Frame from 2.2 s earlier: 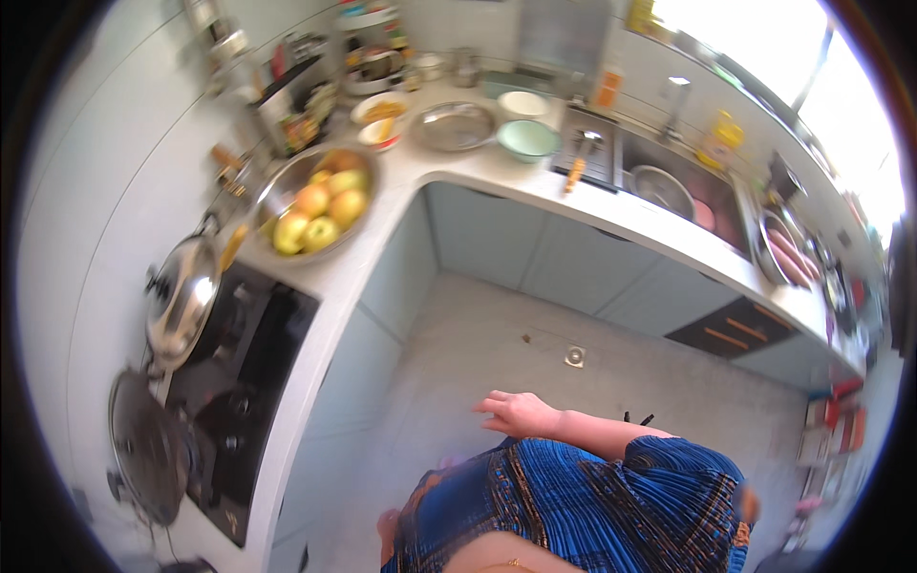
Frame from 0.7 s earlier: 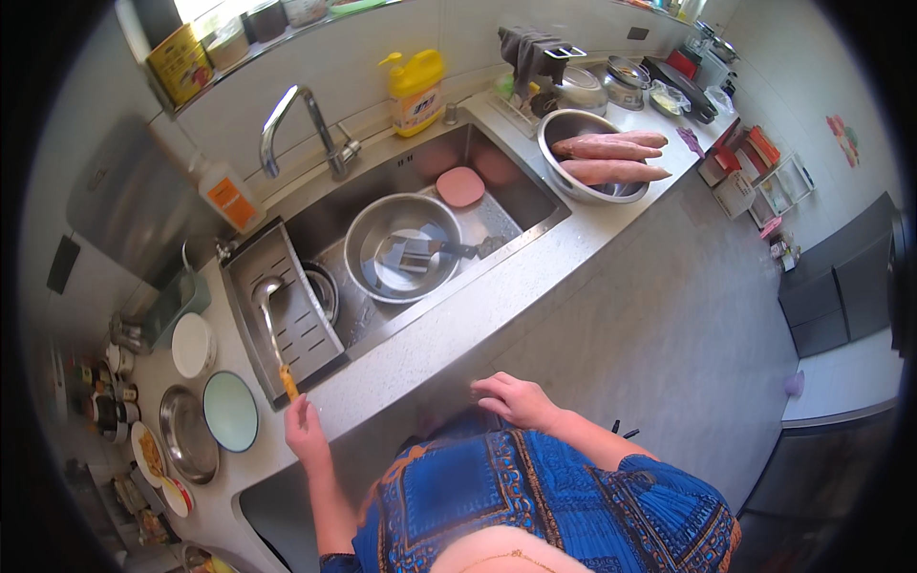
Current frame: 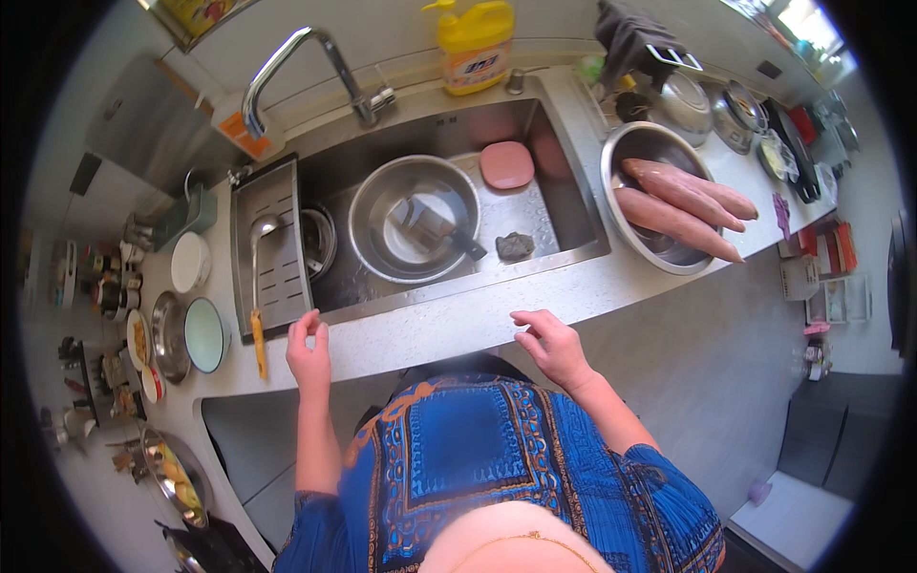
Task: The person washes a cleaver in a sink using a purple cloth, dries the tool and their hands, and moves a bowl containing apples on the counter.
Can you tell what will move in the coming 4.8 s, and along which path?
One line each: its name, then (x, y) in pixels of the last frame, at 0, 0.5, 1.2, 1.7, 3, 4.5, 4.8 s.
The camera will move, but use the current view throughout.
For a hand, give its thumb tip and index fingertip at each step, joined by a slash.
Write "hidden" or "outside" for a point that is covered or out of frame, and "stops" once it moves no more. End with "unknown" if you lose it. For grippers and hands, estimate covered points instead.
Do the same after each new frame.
purple cloth: (782, 213) (782, 213) (782, 213) (782, 213) (782, 213) (795, 221) (617, 276)
left hand: (321, 329)/(314, 316) (265, 356)/(248, 346) (264, 339)/(247, 328) (375, 303)/(367, 281) (567, 307)/(554, 306) (563, 302)/(556, 304) (422, 345)/(420, 342)
right hand: (518, 338)/(516, 319) (489, 337)/(482, 320) (485, 335)/(483, 317) (535, 339)/(534, 322) (765, 235)/(778, 228) (807, 211)/(794, 198) (616, 244)/(599, 243)

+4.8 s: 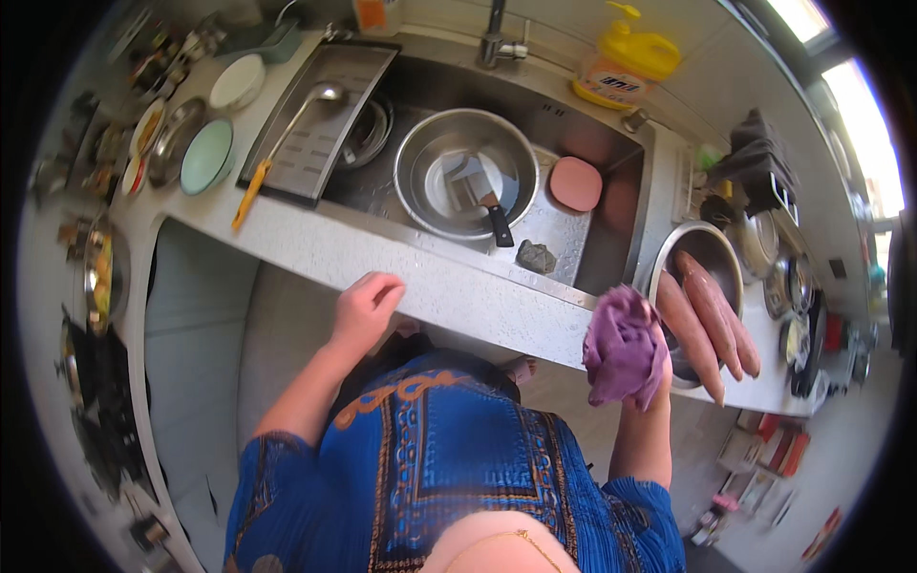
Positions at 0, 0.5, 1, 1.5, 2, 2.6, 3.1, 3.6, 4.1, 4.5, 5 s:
purple cloth: (623, 347) (518, 228) (617, 187) (636, 162) (547, 112) (478, 193) (518, 173) (589, 179) (590, 178) (599, 206) (561, 198)
cleaver with black handle: (476, 186) (476, 186) (476, 186) (467, 176) (431, 143) (426, 137) (481, 150) (562, 212) (566, 217) (551, 180) (545, 212)
left hand: (400, 289)/(399, 285) (506, 231)/(511, 217) (501, 204)/(496, 205) (487, 218)/(469, 190) (416, 179)/(416, 178) (401, 176)/(405, 175) (454, 176)/(456, 183) (534, 204)/(534, 227) (533, 212)/(534, 236) (513, 216)/(520, 197) (507, 244)/(515, 225)
right hand: (638, 317)/(625, 306) (553, 237)/(552, 237) (667, 182)/(649, 182) (716, 171)/(696, 151) (609, 117)/(589, 115) (461, 216)/(456, 191) (516, 183)/(521, 169) (570, 203)/(572, 188) (576, 202)/(578, 189) (600, 204)/(600, 200) (543, 203)/(545, 198)

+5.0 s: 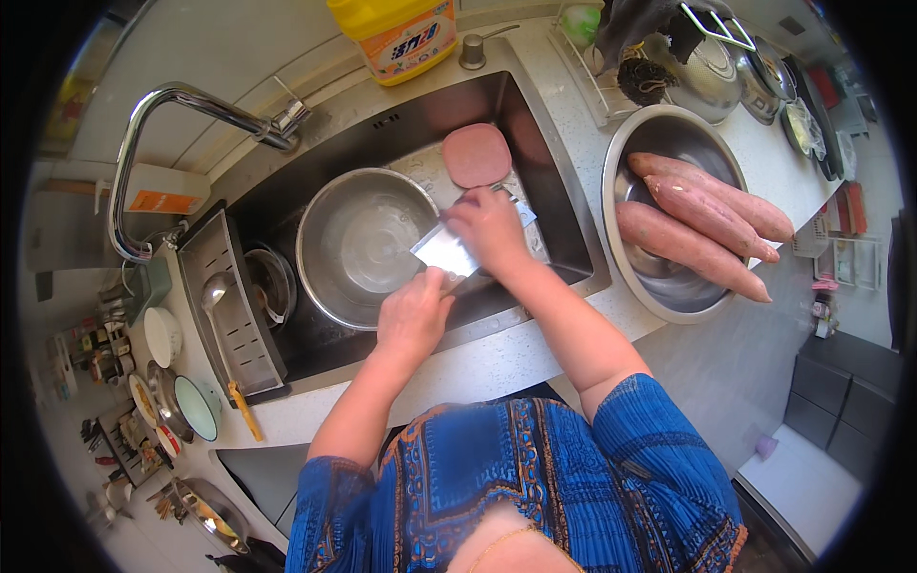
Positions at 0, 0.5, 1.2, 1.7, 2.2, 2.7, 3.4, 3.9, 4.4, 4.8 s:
purple cloth: (461, 212) (506, 207) (486, 231) (473, 216) (500, 239) (488, 219) (505, 230) (494, 228) (424, 247) (372, 240)
cleaver with black handle: (456, 246) (384, 247) (355, 261) stops
left hand: (448, 300)/(439, 282) (375, 313)/(359, 298) (410, 241)/(400, 220) (499, 217)/(502, 191) (526, 266)/(521, 256) (501, 236)/(490, 209) (485, 245)/(486, 235) (482, 238)/(483, 215) (357, 251)/(373, 240) (369, 286)/(341, 257)
right hand: (453, 224)/(451, 217) (504, 186)/(504, 180) (492, 185)/(468, 190) (470, 197)/(476, 191) (485, 224)/(493, 211) (507, 208)/(506, 190) (506, 242)/(516, 235) (496, 236)/(496, 217) (476, 199)/(466, 197) (370, 198)/(362, 200)

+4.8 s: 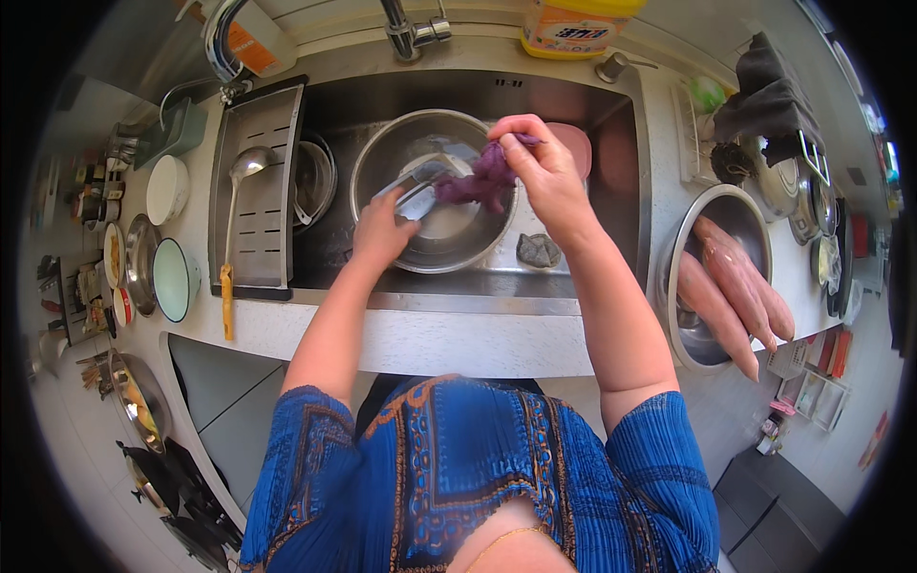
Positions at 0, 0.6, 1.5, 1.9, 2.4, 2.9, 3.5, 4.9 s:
purple cloth: (484, 178) (473, 137) (472, 189) (428, 184) (433, 160) (454, 192) (393, 193) (436, 198)
cleaver with black handle: (417, 193) (393, 191) (384, 189) (399, 186) (414, 197) (388, 169) (425, 160) (386, 146)
left hand: (414, 226)/(399, 185) (378, 232)/(375, 212) (368, 232)/(376, 235) (383, 226)/(393, 234) (382, 235)/(394, 248) (378, 240)/(370, 219) (388, 246)/(385, 237) (385, 211)/(392, 206)
right hand: (504, 139)/(493, 137) (501, 95)/(491, 88) (444, 221)/(434, 209) (425, 210)/(429, 172) (443, 174)/(439, 153) (455, 196)/(456, 181) (400, 217)/(392, 199) (477, 180)/(476, 178)

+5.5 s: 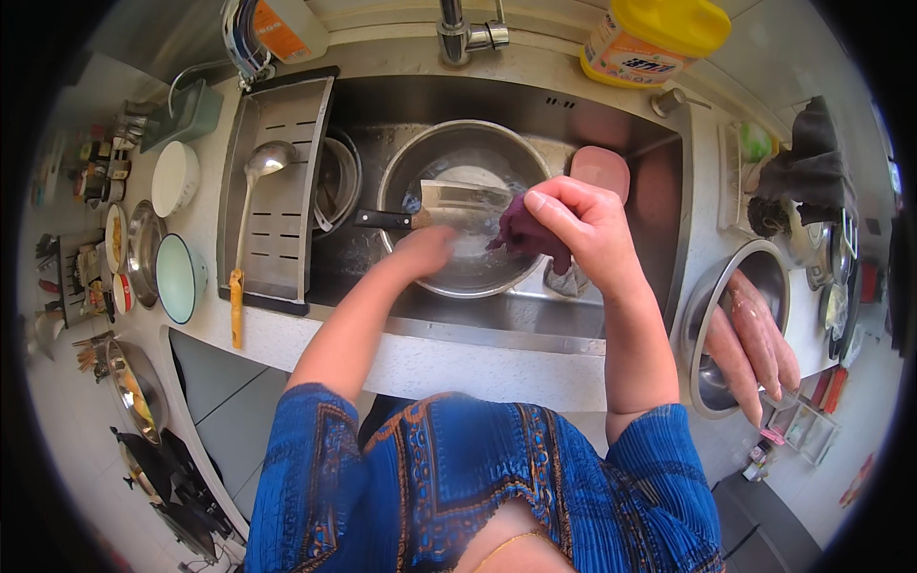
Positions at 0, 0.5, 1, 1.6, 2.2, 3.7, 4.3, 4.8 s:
purple cloth: (527, 232) (458, 246) (458, 238) (443, 209) (464, 260) (481, 237) (457, 237) (497, 195)
left hand: (447, 249)/(450, 234) (445, 191)/(449, 189) (438, 206)/(439, 209) (433, 182)/(453, 182) (453, 227)/(466, 229) (464, 209)/(465, 214) (478, 196)/(494, 204) (471, 186)/(506, 206)
right hand: (532, 199)/(524, 209) (497, 235)/(481, 223) (471, 252)/(473, 239) (426, 269)/(430, 254) (464, 211)/(476, 212) (485, 213)/(495, 209) (496, 251)/(485, 235) (524, 174)/(516, 157)

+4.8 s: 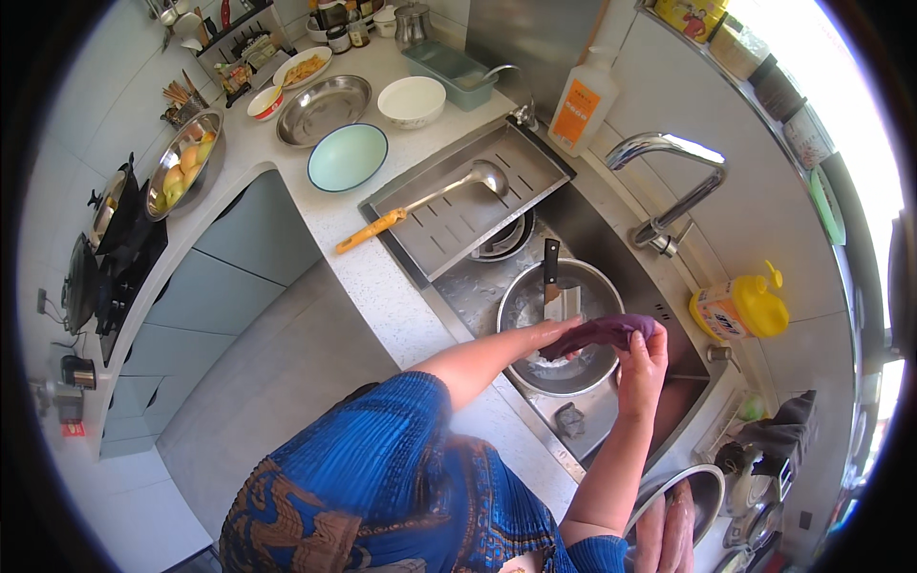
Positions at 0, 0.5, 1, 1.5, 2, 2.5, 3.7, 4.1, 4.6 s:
purple cloth: (602, 334) (582, 336) (596, 342) (604, 354) (601, 360) (609, 355) (626, 319) (637, 337) (601, 372)
left hand: (585, 317)/(589, 345) (587, 329)/(592, 335) (587, 356)/(591, 324) (614, 377)/(611, 373) (596, 357)/(611, 351) (602, 384)/(595, 381) (624, 315)/(622, 329) (635, 326)/(647, 347) (591, 392)/(589, 382)
right hand: (637, 333)/(639, 322) (611, 359)/(605, 346) (602, 329)/(611, 324) (617, 351)/(617, 329) (582, 364)/(590, 334) (608, 359)/(614, 343) (647, 378)/(655, 364) (617, 390)/(632, 368) (615, 373)/(621, 371)

